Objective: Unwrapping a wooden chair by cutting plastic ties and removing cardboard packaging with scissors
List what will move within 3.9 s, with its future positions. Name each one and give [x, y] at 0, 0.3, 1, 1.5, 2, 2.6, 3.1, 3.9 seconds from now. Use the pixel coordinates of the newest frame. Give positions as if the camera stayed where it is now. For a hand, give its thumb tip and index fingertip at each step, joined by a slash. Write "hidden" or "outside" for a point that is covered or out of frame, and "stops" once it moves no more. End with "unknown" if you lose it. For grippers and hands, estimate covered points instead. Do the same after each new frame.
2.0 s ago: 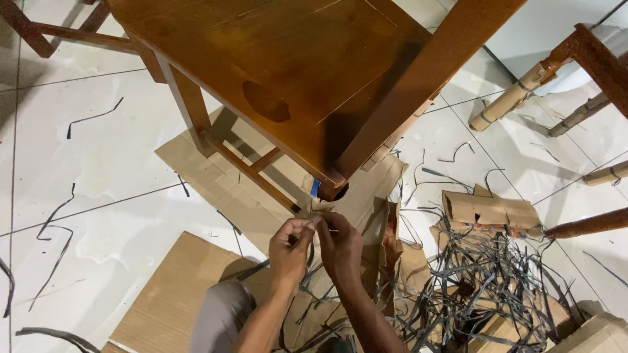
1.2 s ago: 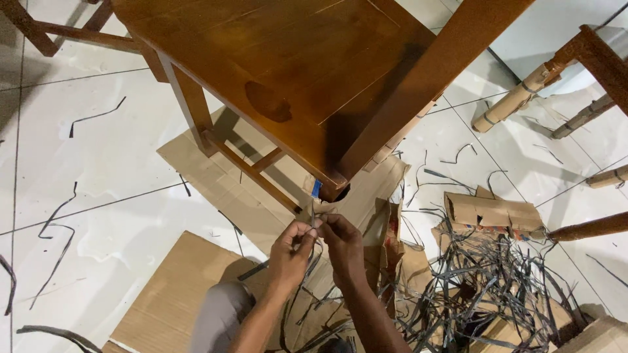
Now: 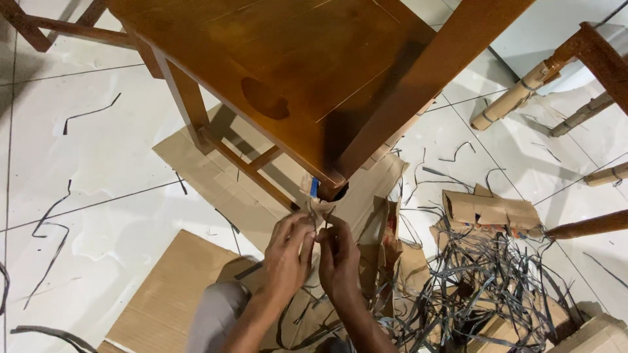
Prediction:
black plastic tie string: [318, 224] [319, 222] [324, 221] [325, 215] [326, 214] [323, 219] [312, 221] [314, 207]
left hand: [309, 233]/[313, 231] [316, 236]/[316, 230] [312, 222]/[319, 215] [324, 216]/[321, 214] [318, 220]/[328, 215] [305, 225]/[322, 217] [306, 229]/[297, 202] [299, 189]/[301, 188]
right hand: [326, 235]/[324, 219] [322, 234]/[321, 218] [318, 230]/[309, 233] [326, 222]/[311, 214] [317, 224]/[313, 212] [315, 222]/[320, 227] [315, 230]/[306, 231] [332, 222]/[327, 220]

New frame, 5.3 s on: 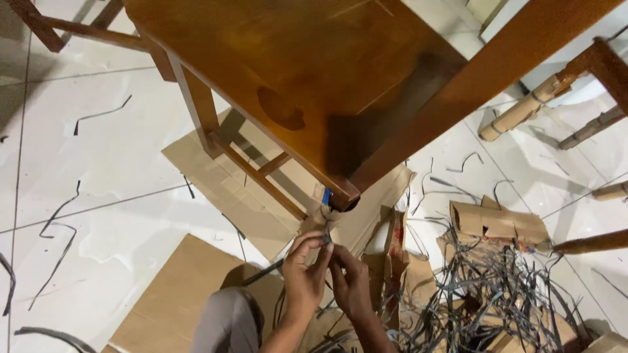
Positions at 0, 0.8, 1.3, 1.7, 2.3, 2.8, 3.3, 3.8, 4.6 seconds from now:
black plastic tie string: [327, 238] [323, 224] [324, 220] [325, 223] [322, 228] stops
left hand: [330, 245]/[330, 243] [314, 226]/[311, 223] [315, 209]/[311, 220] [313, 229]/[315, 227] [316, 231]/[319, 232] [317, 233]/[321, 236] [320, 247]/[322, 234] [323, 255]/[327, 240] [315, 234]/[317, 234]
right hand: [330, 256]/[322, 252] [334, 234]/[327, 234] [339, 234]/[330, 240] [339, 232]/[336, 234] [328, 236]/[324, 229] [327, 234]/[326, 230] [330, 237]/[326, 224] [326, 238]/[325, 223] [330, 233]/[327, 242]

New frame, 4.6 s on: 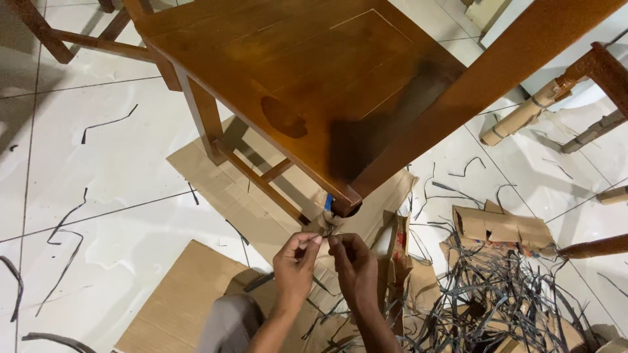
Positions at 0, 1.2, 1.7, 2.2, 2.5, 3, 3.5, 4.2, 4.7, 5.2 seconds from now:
black plastic tie string: [325, 236] [326, 226] [326, 225] [325, 225] [327, 231] [326, 228] [333, 234] [334, 244] [331, 250] [324, 274]
left hand: [317, 240]/[320, 239] [323, 233]/[323, 228] [323, 236]/[322, 229] [321, 235]/[320, 227] [323, 236]/[327, 233] [319, 234]/[321, 229] [317, 223]/[319, 221] [332, 231]/[336, 234] [329, 228]/[333, 234] [321, 280]/[321, 286]
right hand: [332, 239]/[330, 248] [330, 233]/[330, 231] [333, 236]/[329, 228] [330, 234]/[330, 233] [331, 237]/[329, 233] [328, 234]/[327, 232] [342, 251]/[341, 251] [334, 260]/[331, 257] [330, 272]/[328, 264] [343, 317]/[349, 296]

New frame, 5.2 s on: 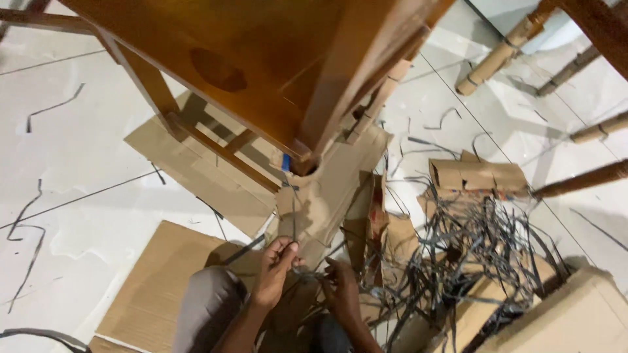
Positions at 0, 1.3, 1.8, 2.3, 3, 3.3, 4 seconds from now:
red-handled scissors: hidden [390, 289] [360, 276] [376, 284] [353, 292] [331, 303] [334, 285]
black plastic tie string: [295, 240] [307, 246] stops
left hand: [294, 246]/[295, 252] [376, 325]/[376, 296] [336, 290]/[331, 270] [360, 288]/[353, 268] [345, 279]/[343, 279] [331, 288]/[327, 294] [331, 280]/[327, 290]
right hand: [323, 280]/[328, 259] [399, 289]/[392, 282] [392, 270]/[369, 269] [377, 280]/[380, 281] [389, 290]/[383, 269] [356, 281]/[354, 257] [350, 291]/[351, 285]

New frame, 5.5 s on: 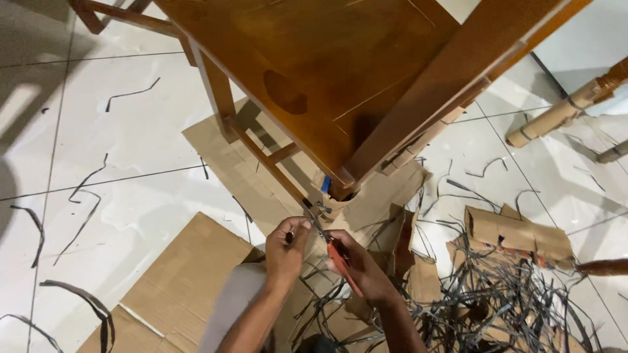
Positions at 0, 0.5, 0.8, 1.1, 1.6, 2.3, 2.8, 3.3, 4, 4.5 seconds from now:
red-handled scissors: [332, 248] [329, 248] [322, 244] [309, 257] [332, 306] [325, 291] stops
black plastic tie string: [305, 224] [309, 222] [312, 222] [278, 246] [257, 255] [327, 253] [313, 227] [313, 221] hidden hidden
left hand: [307, 223]/[312, 225] [310, 225]/[312, 227] [308, 222]/[313, 225] [286, 234]/[292, 236] [248, 247]/[256, 243] [295, 239]/[301, 225] [316, 225]/[313, 204] [321, 217]/[323, 197] [319, 213]/[320, 207] [313, 206]/[314, 218]
right hand: [324, 263]/[323, 247] [328, 262]/[328, 246] [322, 254]/[323, 243] [314, 266]/[312, 261] [343, 318]/[335, 298] [358, 275]/[345, 282] [310, 222]/[334, 216] [310, 216]/[326, 206] [306, 217]/[325, 211] [302, 201]/[330, 199]

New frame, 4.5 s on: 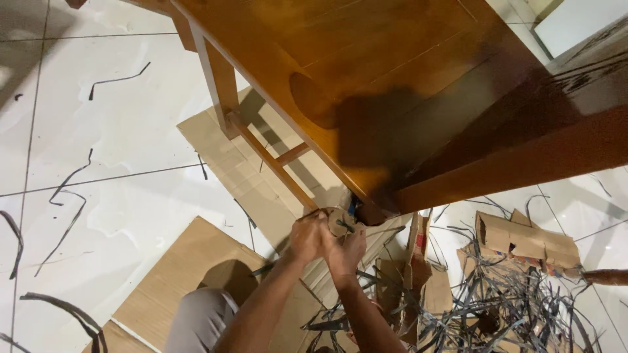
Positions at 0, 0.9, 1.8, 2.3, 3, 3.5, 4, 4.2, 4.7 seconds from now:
black plastic tie string: hidden [323, 223] [315, 221] [326, 230] [334, 237] [329, 247] stops
left hand: [329, 217]/[329, 230] [341, 228]/[346, 213] [317, 217]/[324, 220] [326, 234]/[328, 234] [331, 234]/[330, 236] [327, 242]/[327, 241] [324, 247]/[328, 248] stops
right hand: [318, 213]/[347, 209] [315, 241]/[326, 221] [312, 229]/[332, 214] [348, 244]/[345, 237] [338, 251]/[337, 239] [315, 276]/[311, 274] [331, 275]/[329, 271] [330, 238]/[325, 244] [333, 252]/[331, 249]

